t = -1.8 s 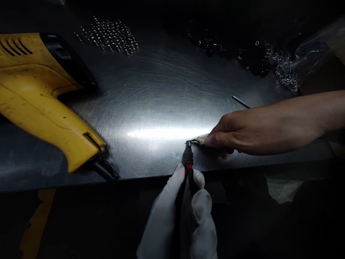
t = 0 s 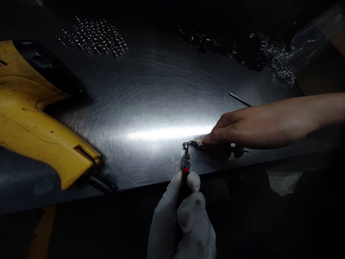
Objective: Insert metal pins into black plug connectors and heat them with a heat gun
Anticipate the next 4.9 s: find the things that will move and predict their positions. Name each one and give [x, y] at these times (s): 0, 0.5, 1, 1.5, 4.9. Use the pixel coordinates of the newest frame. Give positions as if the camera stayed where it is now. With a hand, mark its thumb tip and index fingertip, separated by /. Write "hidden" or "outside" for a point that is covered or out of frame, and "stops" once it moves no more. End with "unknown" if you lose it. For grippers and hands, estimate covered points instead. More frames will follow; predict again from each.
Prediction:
black and red pliers: [185, 171] [185, 172] [185, 172] [184, 172] [187, 182]
cream-handled cutters: [201, 142] [200, 142] [199, 143] [197, 142] [210, 120]
small metal pin: [186, 145] [186, 146] [185, 147] [184, 146] [192, 154]
left hand: [186, 176]/[200, 167] [180, 173]/[193, 176] [181, 175]/[198, 171] [186, 183]/[192, 187] [184, 182]/[193, 212]
right hand: [203, 143]/[219, 162] [202, 145]/[213, 154] [200, 145]/[220, 158] [193, 141]/[221, 159] [199, 152]/[194, 160]

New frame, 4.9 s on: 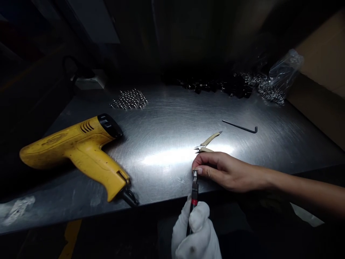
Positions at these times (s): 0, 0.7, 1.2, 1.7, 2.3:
black and red pliers: [194, 199] [194, 195] [195, 191] [196, 194] [198, 201]
right hand: [197, 171]/[195, 178] [209, 168]/[197, 169] unknown

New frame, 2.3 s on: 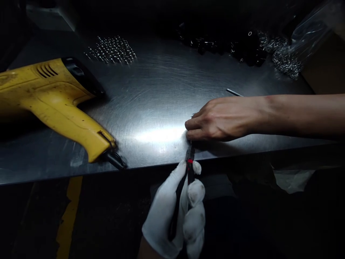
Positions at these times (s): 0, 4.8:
black and red pliers: [189, 167] [250, 80]
left hand: [186, 165]/[197, 170] [259, 89]/[247, 102]
right hand: [196, 133]/[201, 139] [320, 136]/[323, 113]

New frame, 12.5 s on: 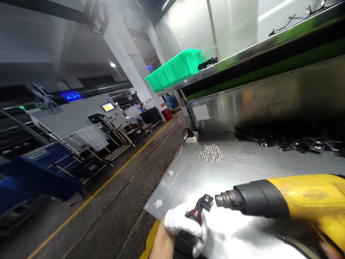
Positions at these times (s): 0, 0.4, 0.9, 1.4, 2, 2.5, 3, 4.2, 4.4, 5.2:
left hand: [200, 233]/[204, 241] [201, 232]/[205, 239] [204, 233]/[207, 240] stops

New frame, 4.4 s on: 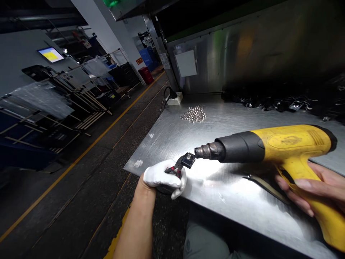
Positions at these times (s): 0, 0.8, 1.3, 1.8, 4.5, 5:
black and red pliers: [176, 170] [176, 170] [176, 170] [176, 170] [183, 165] [185, 164]
black plug connector: [189, 160] [189, 161] [189, 161] [188, 160] [181, 150] [183, 150]
left hand: [181, 186]/[182, 190] [181, 185]/[182, 190] [181, 185]/[182, 190] [181, 185]/[182, 189] [188, 164]/[179, 165] [189, 164]/[181, 165]

